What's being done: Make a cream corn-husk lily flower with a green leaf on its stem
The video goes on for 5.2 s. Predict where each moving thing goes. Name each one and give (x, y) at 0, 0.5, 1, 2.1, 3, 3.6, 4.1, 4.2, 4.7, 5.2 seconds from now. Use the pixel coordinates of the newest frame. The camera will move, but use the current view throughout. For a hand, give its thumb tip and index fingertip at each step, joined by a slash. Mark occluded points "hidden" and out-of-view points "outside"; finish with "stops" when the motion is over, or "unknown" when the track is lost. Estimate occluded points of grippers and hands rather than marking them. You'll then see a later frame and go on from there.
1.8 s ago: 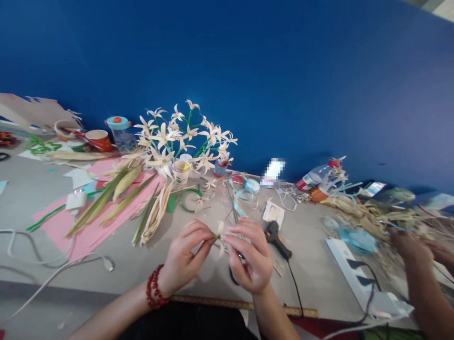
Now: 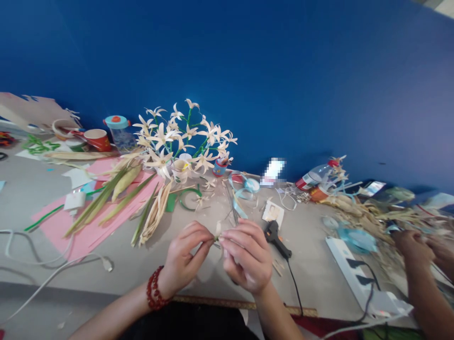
small cream corn-husk lily flower: (218, 238) (217, 237) (219, 242) (208, 223) (210, 229) (209, 236) (208, 237) stops
left hand: (210, 241)/(215, 246) (210, 241)/(215, 247) (212, 244)/(217, 250) (205, 228)/(206, 226) (209, 235)/(206, 236) (207, 238)/(209, 237) (206, 239)/(208, 237) (206, 239)/(208, 237) (205, 239)/(209, 238) (205, 240)/(209, 241)
right hand: (229, 247)/(219, 245) (228, 247)/(218, 245) (231, 244)/(220, 239) (206, 237)/(206, 238) (210, 242)/(210, 250) (210, 245)/(206, 248) (209, 247)/(204, 247) (209, 248)/(203, 246) stops

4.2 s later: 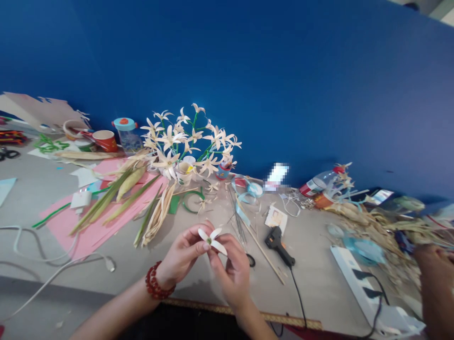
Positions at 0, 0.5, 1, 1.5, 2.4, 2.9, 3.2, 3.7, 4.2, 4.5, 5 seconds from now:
small cream corn-husk lily flower: (211, 241) (209, 241) (210, 244) (213, 246) (215, 242) (215, 239) (211, 234) (217, 234) (220, 235) (223, 237) (219, 235)
black hot glue gun: (278, 245) (278, 245) (278, 245) (278, 245) (278, 245) (278, 245) (278, 245) (280, 240) (312, 233) (310, 243) (260, 270)
left hand: (210, 243)/(211, 241) (209, 243)/(213, 242) (209, 244)/(213, 245) (212, 248)/(213, 248) (212, 243)/(215, 245) (213, 241)/(215, 241) (211, 237)/(212, 234) (216, 237)/(214, 239) (217, 237)/(216, 239) (221, 238)/(219, 243) (217, 238)/(214, 244)
right hand: (212, 252)/(207, 250) (212, 255)/(206, 252) (213, 255)/(207, 250) (213, 254)/(207, 248) (214, 250)/(210, 248) (212, 251)/(208, 247) (262, 246)/(263, 236) (278, 251)/(279, 244) (313, 237)/(292, 234) (294, 249)/(288, 248) (252, 280)/(250, 275)

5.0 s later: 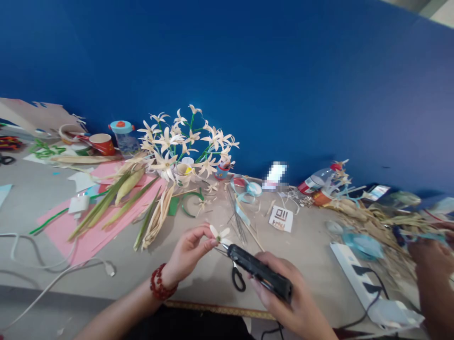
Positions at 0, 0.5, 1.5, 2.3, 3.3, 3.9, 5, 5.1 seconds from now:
black hot glue gun: (260, 271) (260, 265) (256, 260) (264, 261) (282, 237) stops
right hand: (253, 280)/(251, 276) (257, 273)/(262, 282) (255, 270)/(258, 280) (256, 269)/(258, 279) (282, 241)/(283, 233) (301, 213)/(290, 214) (220, 244)/(222, 243) (221, 244)/(222, 244)

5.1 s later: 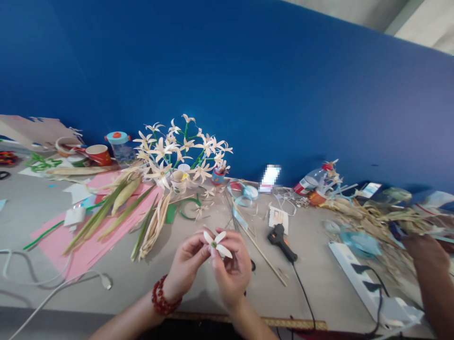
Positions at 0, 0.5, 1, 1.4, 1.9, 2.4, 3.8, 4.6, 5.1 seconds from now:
small cream corn-husk lily flower: (216, 244) (217, 244) (218, 244) (218, 245) (219, 245) (219, 246) (223, 279) (220, 257) (217, 251)
left hand: (213, 245)/(214, 248) (214, 246)/(215, 251) (215, 246)/(217, 250) (217, 246)/(218, 250) (216, 246)/(217, 251) (217, 248)/(217, 253) (221, 280)/(224, 285) (219, 258)/(220, 264) (217, 253)/(218, 259)
right hand: (216, 248)/(217, 247) (218, 248)/(218, 249) (218, 248)/(219, 248) (219, 248)/(219, 248) (219, 248)/(220, 248) (219, 250)/(220, 249) (223, 283)/(225, 285) (220, 261)/(221, 261) (217, 255)/(219, 255)

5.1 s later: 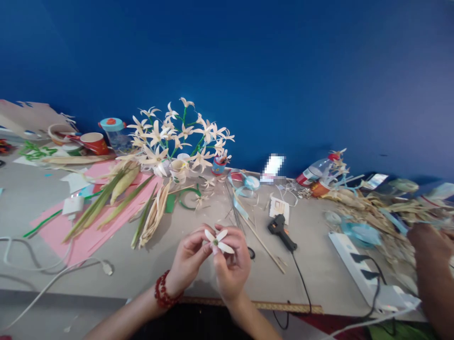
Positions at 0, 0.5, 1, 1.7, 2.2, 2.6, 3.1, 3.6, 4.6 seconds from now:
small cream corn-husk lily flower: (217, 241) (219, 238) (218, 236) (215, 229) (214, 228) (212, 223) (212, 224) (218, 228) (215, 223)
black hot glue gun: (281, 231) (281, 231) (281, 231) (281, 231) (281, 231) (281, 231) (278, 228) (277, 230) (275, 238)
small white card with QR code: (279, 209) (279, 209) (279, 209) (279, 209) (279, 209) (279, 209) (279, 209) (273, 211) (253, 218)
left hand: (216, 243)/(217, 248) (217, 241)/(218, 246) (217, 239)/(217, 243) (216, 235)/(214, 231) (214, 235)/(213, 235) (211, 230)/(210, 233) (209, 230)/(208, 233) (214, 233)/(213, 237) (213, 230)/(212, 233)
right hand: (217, 245)/(218, 245) (218, 241)/(221, 240) (218, 240)/(220, 239) (215, 245)/(213, 245) (225, 245)/(223, 240) (284, 236)/(289, 225) (278, 236)/(277, 229) unknown

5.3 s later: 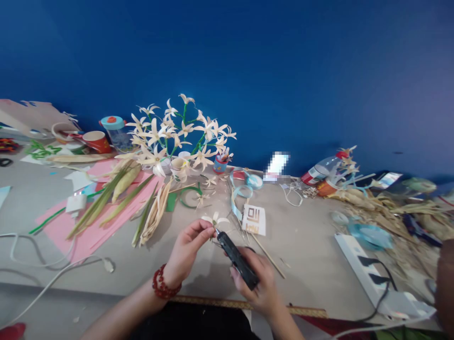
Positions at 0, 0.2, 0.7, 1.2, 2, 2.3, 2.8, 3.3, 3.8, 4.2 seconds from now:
small cream corn-husk lily flower: (215, 222) (215, 223) (217, 223) (217, 224) (217, 224) (216, 224) (211, 220) (184, 208) stops
black hot glue gun: (238, 259) (238, 258) (239, 259) (239, 261) (238, 263) (237, 263) (270, 275) (264, 235) (268, 227) (265, 232)
left hand: (213, 228)/(212, 232) (213, 229)/(213, 232) (214, 230)/(215, 233) (215, 231)/(214, 234) (214, 231)/(214, 235) (213, 231)/(214, 235) (209, 227)/(208, 231) (183, 215)/(183, 216) stops
right hand: (233, 269)/(231, 253) (234, 268)/(231, 253) (236, 266)/(234, 253) (236, 266)/(234, 259) (235, 267)/(233, 262) (234, 267)/(232, 257) (253, 265)/(256, 249) (268, 244)/(267, 234) (272, 234)/(272, 228) (271, 239)/(271, 232)

